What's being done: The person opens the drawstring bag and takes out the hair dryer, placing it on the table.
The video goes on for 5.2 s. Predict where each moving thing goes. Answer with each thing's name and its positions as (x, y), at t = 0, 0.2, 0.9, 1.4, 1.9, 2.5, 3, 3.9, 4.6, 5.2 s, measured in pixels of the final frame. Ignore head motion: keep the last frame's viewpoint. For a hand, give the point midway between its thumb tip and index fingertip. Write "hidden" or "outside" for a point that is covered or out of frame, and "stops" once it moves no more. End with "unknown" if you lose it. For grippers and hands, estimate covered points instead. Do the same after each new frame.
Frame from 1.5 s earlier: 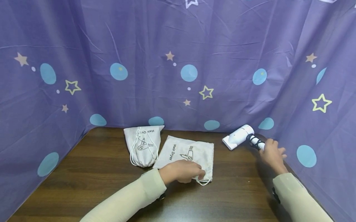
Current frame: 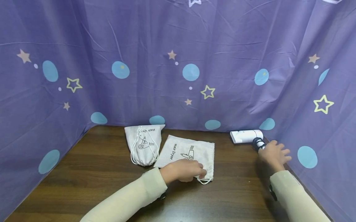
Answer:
white printed drawstring bag: (187, 155) (187, 155) (188, 153) (188, 153) (188, 154) (196, 157) (202, 158) (209, 157) (219, 157) (227, 157)
left hand: (191, 176) (192, 174) (195, 170) (194, 172) (193, 174) (180, 167) (177, 168) (184, 168) (194, 164) (202, 161)
right hand: (265, 148) (258, 146) (221, 143) (201, 145) (199, 150) (205, 153) (213, 153) (219, 154) (230, 155) (237, 156)

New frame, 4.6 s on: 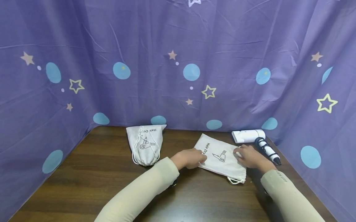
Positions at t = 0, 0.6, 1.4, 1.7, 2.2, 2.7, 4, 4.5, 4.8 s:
white printed drawstring bag: (221, 157) (228, 157) (230, 153) stops
white printed drawstring bag: (146, 144) (146, 144) (146, 144) (146, 144) (146, 144) (146, 144) (148, 146) (151, 147) (154, 149)
left hand: (196, 164) (203, 161) (204, 154) (201, 151) (177, 142) (149, 132) (149, 135) (152, 136) (155, 138)
right hand: (231, 155) (239, 157) (241, 154) stops

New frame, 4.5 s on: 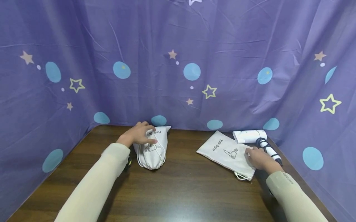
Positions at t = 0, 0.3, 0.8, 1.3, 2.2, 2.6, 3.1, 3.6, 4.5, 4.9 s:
white printed drawstring bag: (151, 147) (154, 149) (159, 151) (164, 154) (173, 161) (178, 164) stops
left hand: (152, 136) (155, 137) (160, 140) (165, 143) (174, 149) (179, 151) stops
right hand: (243, 156) (243, 156) (243, 156) (243, 156) (242, 156) (243, 156) (237, 151) (211, 151) (180, 181) (180, 183)

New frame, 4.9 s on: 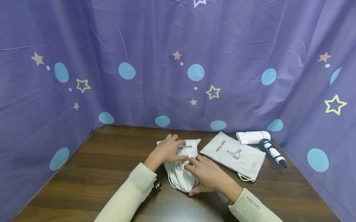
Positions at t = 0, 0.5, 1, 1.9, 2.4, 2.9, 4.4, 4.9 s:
white printed drawstring bag: (181, 165) (181, 164) (181, 161) (179, 148) (182, 146) stops
left hand: (183, 151) (183, 151) (181, 149) (173, 127) (181, 134) (181, 131) (179, 132) (175, 131)
right hand: (184, 182) (184, 179) (182, 171) (183, 140) (187, 132) (187, 128) (190, 130) (192, 130)

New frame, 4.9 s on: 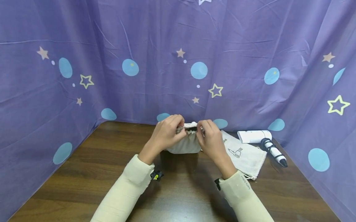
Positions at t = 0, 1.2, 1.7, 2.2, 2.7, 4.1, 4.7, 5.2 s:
hair dryer with black cord and plug: hidden (193, 130) (194, 131) (195, 130) (194, 130) (195, 130) (195, 133) (198, 138)
left hand: (178, 128) (178, 130) (173, 130) (173, 128) (171, 127) (163, 126) (166, 130) (170, 135)
right hand: (194, 128) (195, 128) (197, 128) (202, 128) (205, 128) (210, 130) (210, 132) (211, 136)

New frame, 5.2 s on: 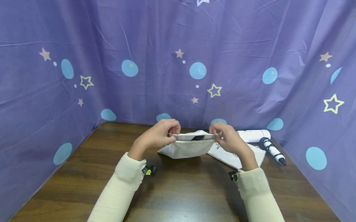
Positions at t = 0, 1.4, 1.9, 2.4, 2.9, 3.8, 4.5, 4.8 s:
white printed drawstring bag: (187, 146) (186, 144) (187, 145) (186, 144) (183, 145) (182, 145) (177, 147) (178, 148)
hair dryer with black cord and plug: (198, 138) (197, 166) (197, 166) (195, 164) (195, 161) hidden (193, 151) (192, 150)
left hand: (170, 135) (178, 153) (177, 151) (174, 150) (173, 152) (156, 141) (145, 137) (152, 148)
right hand: (211, 136) (208, 156) (202, 164) (190, 167) (187, 158) (187, 155) (196, 157) (194, 153)

